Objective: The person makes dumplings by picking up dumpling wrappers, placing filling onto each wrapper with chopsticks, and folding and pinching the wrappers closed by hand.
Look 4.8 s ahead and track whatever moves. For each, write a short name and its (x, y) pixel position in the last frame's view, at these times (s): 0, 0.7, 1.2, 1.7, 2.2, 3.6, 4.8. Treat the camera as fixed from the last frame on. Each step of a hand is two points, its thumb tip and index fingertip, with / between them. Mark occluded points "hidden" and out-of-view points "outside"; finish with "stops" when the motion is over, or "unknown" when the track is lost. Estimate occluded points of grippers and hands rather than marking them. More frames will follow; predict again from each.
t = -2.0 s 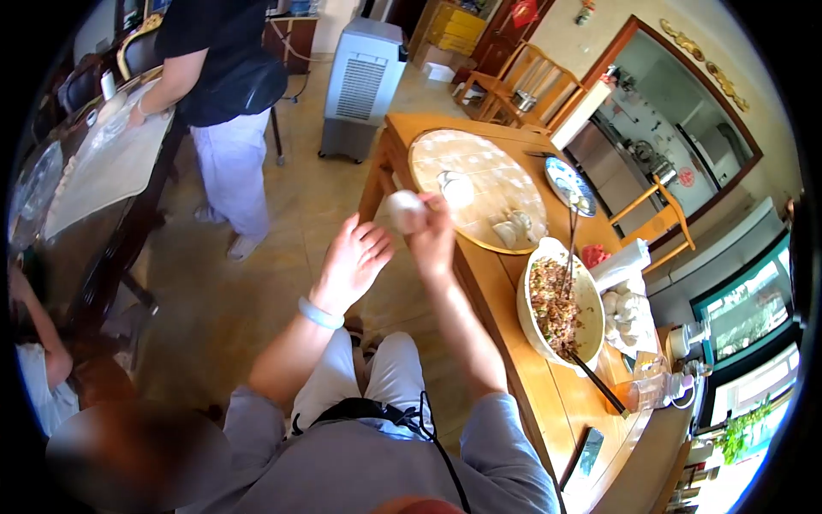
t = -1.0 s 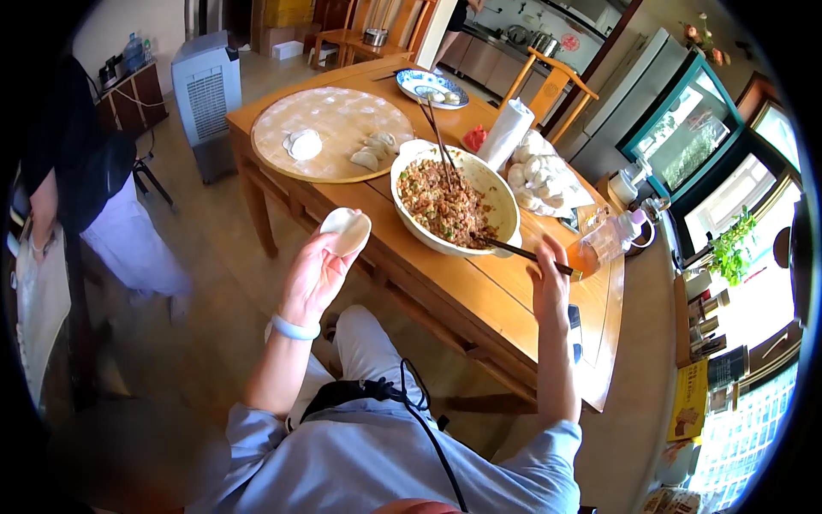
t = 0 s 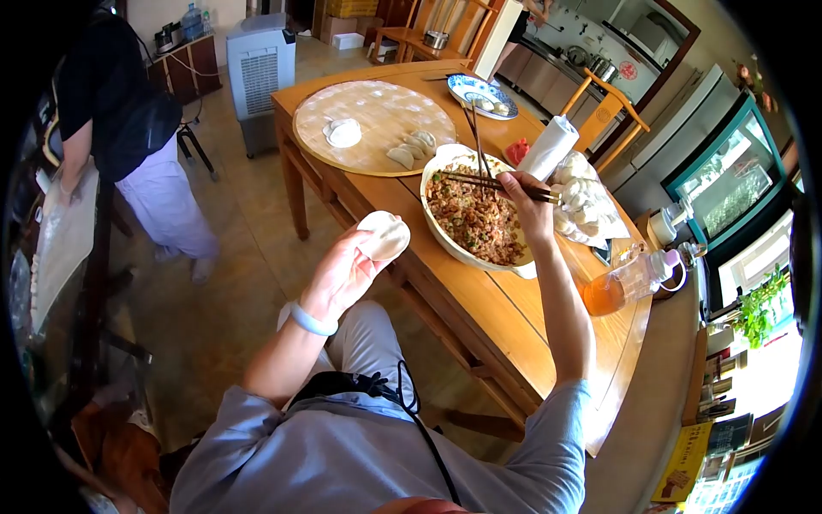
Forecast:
round white dumpling wrapper: (383, 236) (382, 230) (382, 233) (389, 241) (382, 244) (402, 199) (442, 197)
pair of dark chopsticks: (501, 186) (506, 212) (505, 209) (476, 164) (482, 186) (527, 223) (556, 238)
left hand: (371, 229)/(390, 216) (370, 225)/(388, 213) (371, 226)/(389, 216) (377, 236)/(396, 223) (371, 238)/(390, 225) (393, 194)/(409, 186) (431, 182)/(447, 180)
right hand: (503, 176)/(501, 177) (527, 202)/(515, 205) (513, 205)/(509, 201) (461, 166)/(464, 163) (459, 188)/(469, 187) (537, 209)/(527, 213) (587, 235)/(572, 236)

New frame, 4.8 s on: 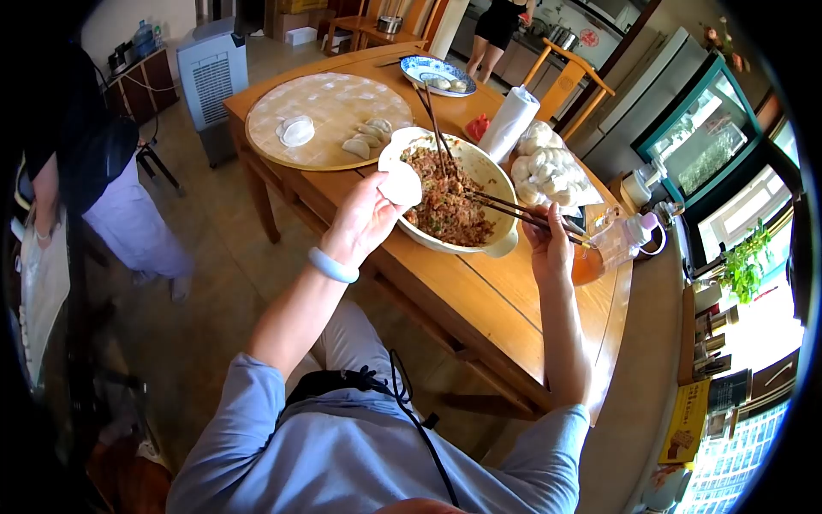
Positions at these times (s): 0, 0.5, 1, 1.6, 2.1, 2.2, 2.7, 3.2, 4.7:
round white dumpling wrapper: (399, 185) (401, 189) (416, 196) (409, 192) (408, 190) (404, 189) (380, 189) (394, 188) (400, 193)
pair of dark chopsticks: (524, 213) (529, 201) (506, 193) (511, 189) (499, 197) (498, 197) (499, 211) (518, 200) (484, 209)
left hand: (386, 171)/(402, 166) (384, 176)/(403, 171) (402, 182)/(423, 179) (391, 179)/(414, 174) (393, 179)/(413, 173) (388, 181)/(408, 175) (363, 177)/(384, 171) (377, 174)/(397, 170) (384, 183)/(405, 176)
right hand: (557, 206)/(542, 208) (563, 195)/(548, 196) (548, 191)/(528, 184) (565, 180)/(544, 183) (547, 183)/(528, 186) (553, 181)/(532, 186) (526, 196)/(513, 195) (559, 195)/(541, 190) (539, 195)/(519, 195)

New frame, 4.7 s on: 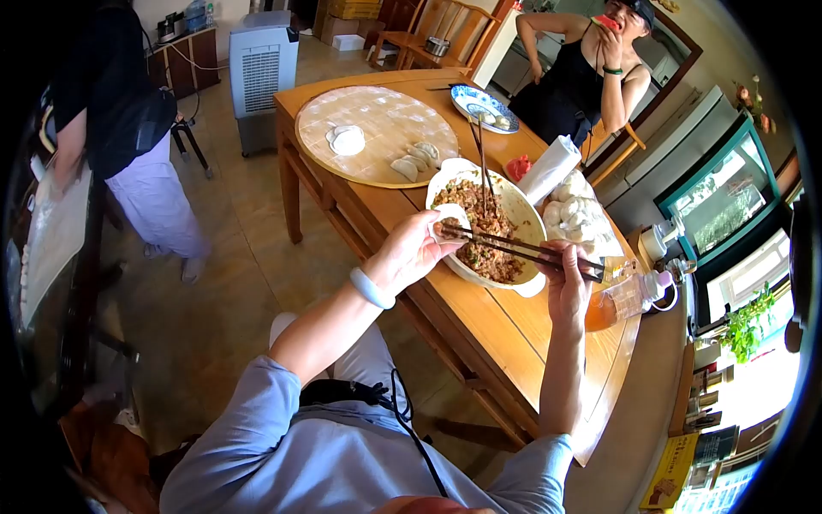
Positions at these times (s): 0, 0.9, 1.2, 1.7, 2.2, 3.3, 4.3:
round white dumpling wrapper: (450, 224) (433, 232) (433, 253) (419, 283) (413, 299) (405, 303) (386, 305)
pair of dark chopsticks: (524, 251) (541, 285) stops
left hand: (437, 211)/(457, 208) (420, 219)/(440, 219) (422, 238)/(442, 238) (408, 268)/(434, 267) (410, 279)/(429, 285) (396, 267)/(421, 276) (378, 271)/(407, 278)
right hand: (576, 246)/(559, 243) (549, 284)/(552, 292) (491, 329)/(495, 318) (439, 306)/(437, 295) (432, 291)/(429, 284) (419, 306)/(412, 292) (396, 306)/(392, 294)

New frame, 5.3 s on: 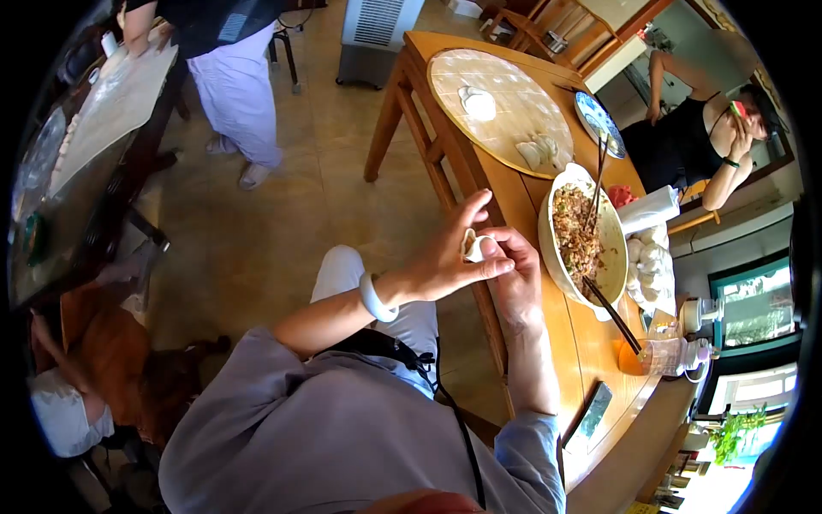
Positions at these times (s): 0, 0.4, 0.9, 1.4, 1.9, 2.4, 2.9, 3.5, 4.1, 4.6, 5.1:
round white dumpling wrapper: (478, 247) (470, 245) (489, 249) (493, 237) (491, 244) (485, 257) (480, 254) (490, 238) (543, 119) (552, 129) (550, 131)
left hand: (507, 266)/(485, 193) (488, 250)/(478, 199) (490, 234)/(495, 201) (478, 206)/(494, 209) (467, 200)/(504, 229) (472, 215)/(496, 235) (473, 217)/(500, 242) (466, 214)/(485, 218) (391, 187)/(414, 186) (308, 230)/(323, 231) (329, 214)/(345, 219)
right hand: (488, 244)/(479, 237) (476, 242)/(474, 232) (499, 232)/(484, 234) (495, 244)/(499, 226) (473, 248)/(508, 198) (480, 245)/(495, 202) (480, 249)/(499, 203) (487, 245)/(493, 226) (539, 122)/(547, 114) (552, 125)/(557, 123) (549, 130)/(548, 125)

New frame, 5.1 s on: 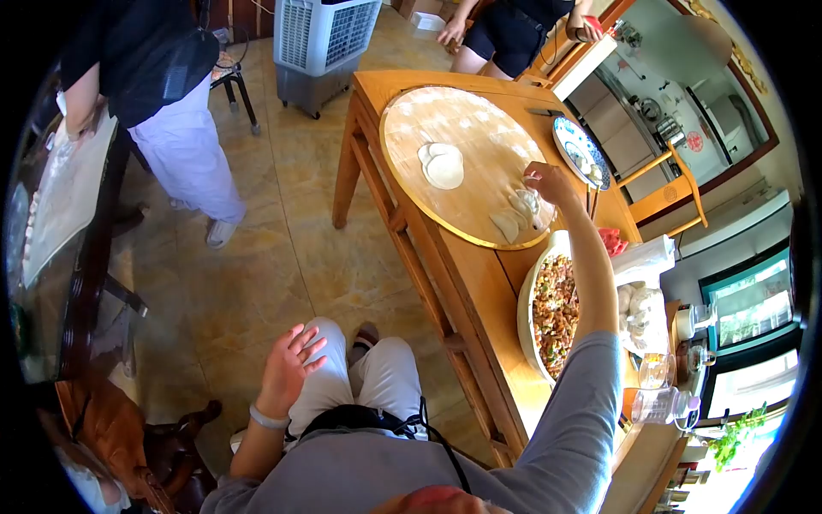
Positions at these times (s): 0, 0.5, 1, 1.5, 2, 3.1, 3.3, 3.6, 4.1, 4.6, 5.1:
pair of dark chopsticks: (602, 418) (602, 418) (602, 418) (602, 418) (602, 418) (602, 418) (602, 418) (615, 409) (634, 413) (634, 420) (624, 403)
round white dumpling wrapper: (444, 170) (444, 170) (444, 170) (444, 170) (444, 155) (430, 396) (454, 405) (471, 407) (522, 364) (529, 355) (546, 354)
left hand: (286, 332)/(306, 325) (294, 341)/(311, 332) (298, 341)/(313, 331) (294, 350)/(311, 342) (288, 359)/(306, 346) (416, 382)/(435, 367) (437, 391)/(457, 379) (457, 392)/(477, 379) (506, 346)/(521, 335) (512, 337)/(525, 328) (532, 327)/(551, 326)
right hand: (528, 182)/(526, 174) (524, 179)/(523, 176) (512, 165)/(509, 160) (453, 160)/(452, 153) (461, 144)/(464, 140) (571, 427)/(562, 421) (605, 411)/(612, 395) (620, 381)/(604, 378) (633, 389)/(623, 378) (646, 396)/(633, 389) (640, 390)/(631, 377)

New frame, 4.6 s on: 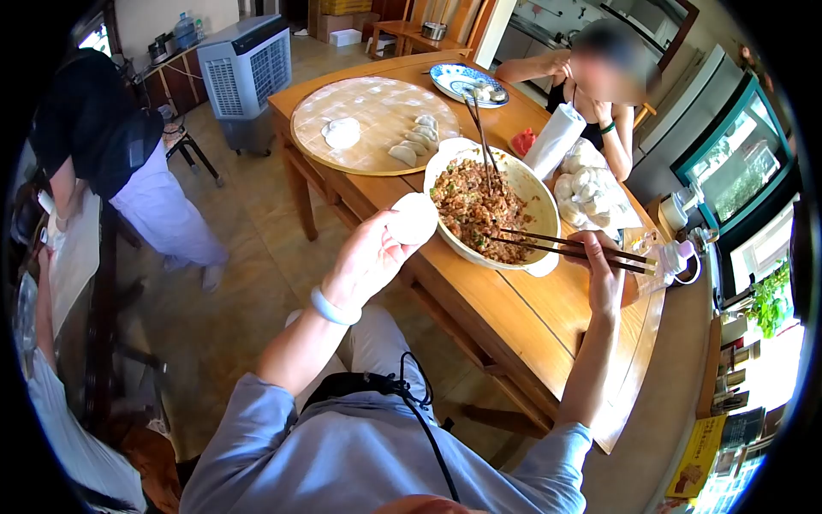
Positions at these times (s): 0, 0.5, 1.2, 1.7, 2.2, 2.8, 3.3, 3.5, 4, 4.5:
pair of dark chopsticks: (572, 249) (564, 247) (547, 227) (545, 229) (574, 233) (554, 240) (565, 232) (565, 228) (555, 231) (558, 225)
round white dumpling wrapper: (412, 218) (429, 211) (466, 214) (464, 216) (451, 213) (445, 210) (448, 210) (455, 213) (461, 215) (469, 222)
left hand: (396, 212)/(414, 206) (412, 199)/(435, 195) (449, 201)/(470, 197) (447, 205)/(469, 202) (438, 203)/(458, 197) (432, 203)/(452, 200) (437, 201)/(453, 197) (442, 201)/(459, 197) (445, 203)/(464, 199) (453, 208)/(473, 205)
right hand: (590, 234)/(574, 236) (591, 239)/(576, 233) (582, 212)/(565, 208) (580, 213)/(563, 211) (603, 221)/(588, 222) (577, 230)/(565, 224) (600, 230)/(585, 223) (606, 227)/(591, 220) (599, 218)/(581, 214) (601, 216)/(582, 213)

